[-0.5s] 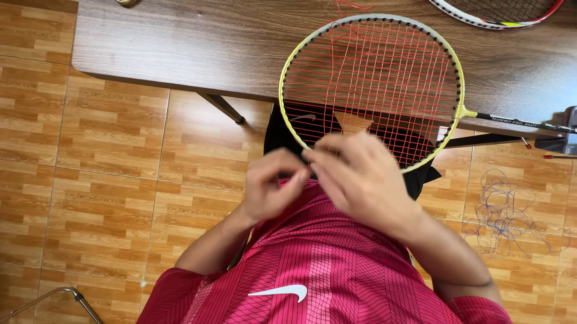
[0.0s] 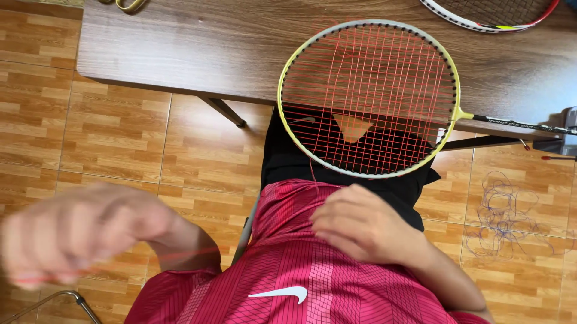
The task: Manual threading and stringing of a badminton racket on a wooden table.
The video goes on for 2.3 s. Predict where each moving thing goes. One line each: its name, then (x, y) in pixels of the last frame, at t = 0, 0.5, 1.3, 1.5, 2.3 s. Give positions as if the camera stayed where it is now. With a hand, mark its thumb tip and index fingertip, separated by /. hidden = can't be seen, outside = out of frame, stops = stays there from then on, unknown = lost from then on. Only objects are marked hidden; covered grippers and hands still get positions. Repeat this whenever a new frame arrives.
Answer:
red badminton string: (316, 187) (327, 184) (374, 186) (388, 184) (332, 120)
right hand: (319, 237)/(316, 224) (336, 222)/(336, 218) (422, 202)/(427, 204) (438, 191)/(438, 196) (341, 133)/(338, 115)

